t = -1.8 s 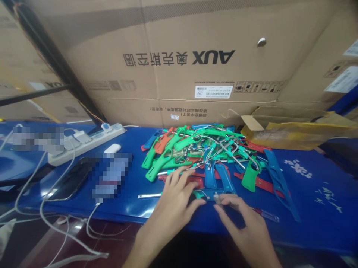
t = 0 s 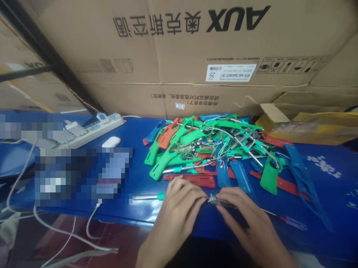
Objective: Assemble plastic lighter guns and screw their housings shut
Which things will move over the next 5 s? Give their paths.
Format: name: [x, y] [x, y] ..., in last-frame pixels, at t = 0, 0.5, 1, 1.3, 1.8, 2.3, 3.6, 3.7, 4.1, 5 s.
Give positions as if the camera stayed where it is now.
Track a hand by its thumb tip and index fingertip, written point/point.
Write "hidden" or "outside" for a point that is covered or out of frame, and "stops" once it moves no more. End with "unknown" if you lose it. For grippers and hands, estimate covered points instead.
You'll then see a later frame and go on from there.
clear lighter gas tank: [220, 202] [221, 203] [219, 202] [217, 204] [216, 204] [216, 203] [215, 198] [216, 198] [215, 197] [213, 197]
left hand: [203, 200]/[210, 202] [205, 201]/[211, 203] [203, 199]/[208, 202] [202, 199]/[207, 203] [201, 198]/[207, 203] [203, 197]/[208, 204] [191, 211]/[193, 198] stops
right hand: [221, 208]/[217, 200] [220, 209]/[217, 202] [220, 209]/[212, 201] [218, 210]/[211, 203] [220, 211]/[208, 206] [222, 211]/[211, 208] [222, 202]/[208, 198] [223, 201]/[208, 197] [229, 202]/[207, 197] [222, 201]/[208, 198]

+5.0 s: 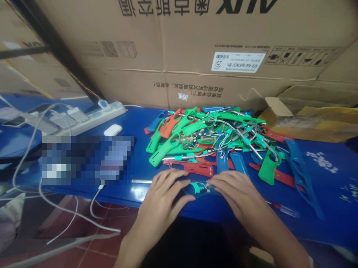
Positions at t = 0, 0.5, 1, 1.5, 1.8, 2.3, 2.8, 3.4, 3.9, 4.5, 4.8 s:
clear lighter gas tank: [211, 185] [211, 185] [212, 185] [211, 185] [212, 185] [213, 186] [217, 186] [216, 177] [217, 175] [215, 178] [215, 177]
left hand: [192, 196]/[193, 184] [191, 195]/[192, 183] [191, 196]/[193, 183] [192, 195]/[193, 183] [191, 195]/[192, 183] [192, 195]/[192, 183] [193, 196]/[192, 183] [194, 195]/[201, 182] [194, 191]/[208, 181] [193, 187]/[207, 184] [194, 189]/[204, 184]
right hand: [221, 188]/[206, 186] [223, 193]/[207, 186] [226, 190]/[210, 185] [224, 196]/[207, 189] [218, 196]/[205, 187] [215, 191]/[206, 188] [214, 188]/[208, 188] [217, 182]/[208, 175] [220, 178]/[209, 171] [217, 179]/[206, 175] [215, 179]/[207, 177]

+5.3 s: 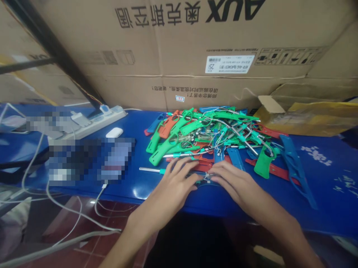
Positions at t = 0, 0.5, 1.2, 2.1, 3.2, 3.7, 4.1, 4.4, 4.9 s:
blue housing cover half: [219, 156] [219, 156] [219, 156] [219, 156] [219, 156] [223, 158] [265, 153] [296, 162] [254, 176]
clear lighter gas tank: [211, 177] [212, 178] hidden [213, 178] hidden [222, 183] stops
left hand: [195, 185]/[205, 179] [195, 186]/[206, 179] [197, 188]/[203, 171] [192, 174]/[195, 176] [183, 186]/[187, 171] [178, 180]/[181, 181] [181, 179]/[184, 179] [181, 182]/[185, 174] [180, 182]/[186, 177]
right hand: [215, 178]/[206, 177] [215, 180]/[211, 177] [217, 188]/[208, 176] [225, 191]/[204, 179] [209, 178]/[208, 175] [214, 157]/[222, 155] [262, 149]/[259, 161] [299, 156]/[280, 159] [245, 188]/[244, 178]

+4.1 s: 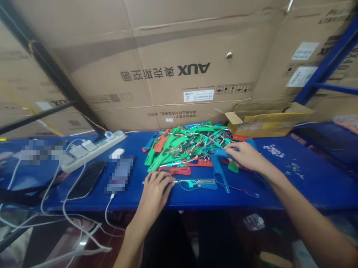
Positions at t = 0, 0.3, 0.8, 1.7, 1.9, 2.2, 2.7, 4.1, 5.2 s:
blue housing cover half: [224, 153] [239, 155] [220, 170] [204, 166] [200, 167] [200, 169] [219, 181] [195, 186] [192, 176]
left hand: [174, 181]/[176, 182] [174, 183]/[177, 177] [173, 184]/[178, 180] [175, 184]/[180, 180] [175, 184]/[180, 181] [175, 184]/[179, 177] [181, 189]/[185, 178] [182, 189]/[185, 179] [175, 183]/[179, 177]
right hand: [227, 151]/[227, 159] [244, 152]/[240, 156] [219, 180]/[221, 174] [212, 175]/[208, 162] [207, 174]/[202, 166] [207, 176]/[203, 168] [211, 179]/[210, 178] [207, 179]/[199, 176] [198, 183]/[195, 174]

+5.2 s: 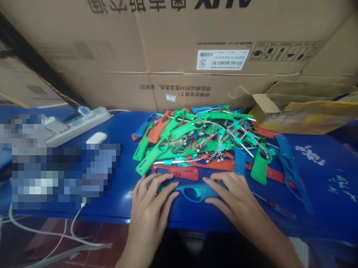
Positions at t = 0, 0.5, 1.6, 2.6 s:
blue lighter gun body with metal barrel: [190, 193] [192, 192] [192, 202] [205, 201]
blue housing cover half: [201, 192] [203, 192] [204, 203] [220, 225]
left hand: [173, 192]/[179, 184] [172, 191]/[180, 183] [175, 195]/[178, 191] [235, 208]/[236, 221]
right hand: [208, 198]/[204, 182] [211, 198]/[206, 183] [212, 210]/[206, 192] [207, 250]/[197, 219]

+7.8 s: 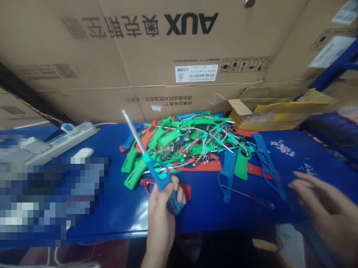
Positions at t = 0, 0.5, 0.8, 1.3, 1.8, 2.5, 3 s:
left hand: [175, 177]/[175, 173] [171, 175]/[173, 183] [156, 178]/[170, 183] [158, 180]/[176, 185] [154, 180]/[169, 182] [157, 177]/[172, 182] [164, 178]/[181, 178]

